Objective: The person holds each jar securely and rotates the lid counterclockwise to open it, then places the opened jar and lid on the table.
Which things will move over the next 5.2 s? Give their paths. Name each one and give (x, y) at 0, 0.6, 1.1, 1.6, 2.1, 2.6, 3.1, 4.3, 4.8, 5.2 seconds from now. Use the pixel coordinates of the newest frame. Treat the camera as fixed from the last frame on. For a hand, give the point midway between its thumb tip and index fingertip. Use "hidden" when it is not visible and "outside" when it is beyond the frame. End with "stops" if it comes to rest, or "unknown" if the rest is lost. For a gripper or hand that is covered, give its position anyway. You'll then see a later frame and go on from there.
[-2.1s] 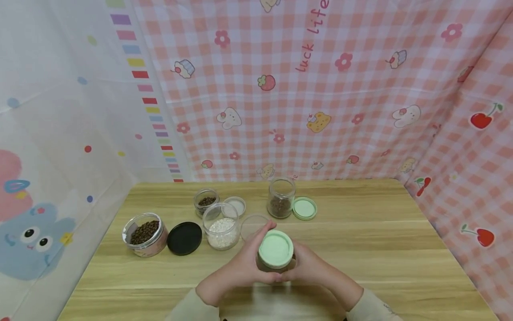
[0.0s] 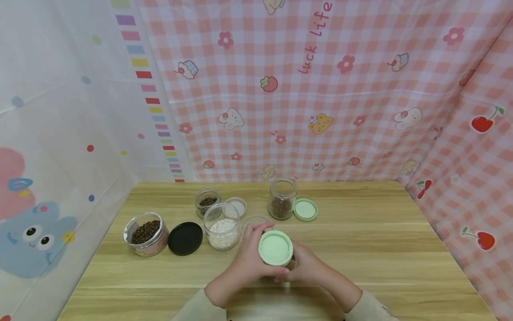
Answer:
light green jar lid: (275, 248) (275, 247) (277, 243) (252, 227) (239, 239) (242, 260) (246, 266) stops
left hand: (279, 242) (276, 240) (284, 238) (256, 222) (240, 236) (243, 254) (248, 261) (241, 266) (243, 262) (244, 262)

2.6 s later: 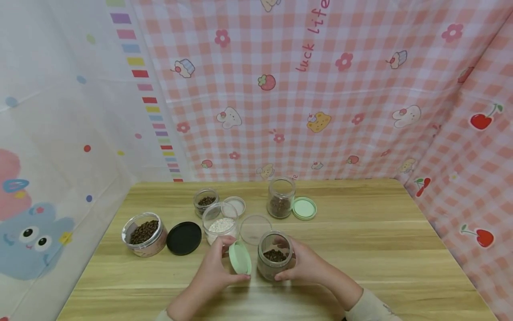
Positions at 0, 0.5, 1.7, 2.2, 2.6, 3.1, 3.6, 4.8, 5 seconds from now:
clear jar with brown pellets: (273, 259) (274, 258) (274, 258) (274, 259) (274, 259) (282, 259) (298, 257) (345, 239) (348, 234)
light green jar lid: (240, 259) (245, 266) (244, 266) (245, 266) (245, 266) (251, 265) (267, 264) (312, 242) (316, 239)
left hand: (242, 254) (247, 261) (240, 266) (242, 262) (243, 262) (249, 262) (263, 260) (305, 240) (309, 238)
right hand: (271, 253) (271, 253) (272, 253) (271, 253) (273, 250) (279, 251) (294, 250) (340, 232) (344, 228)

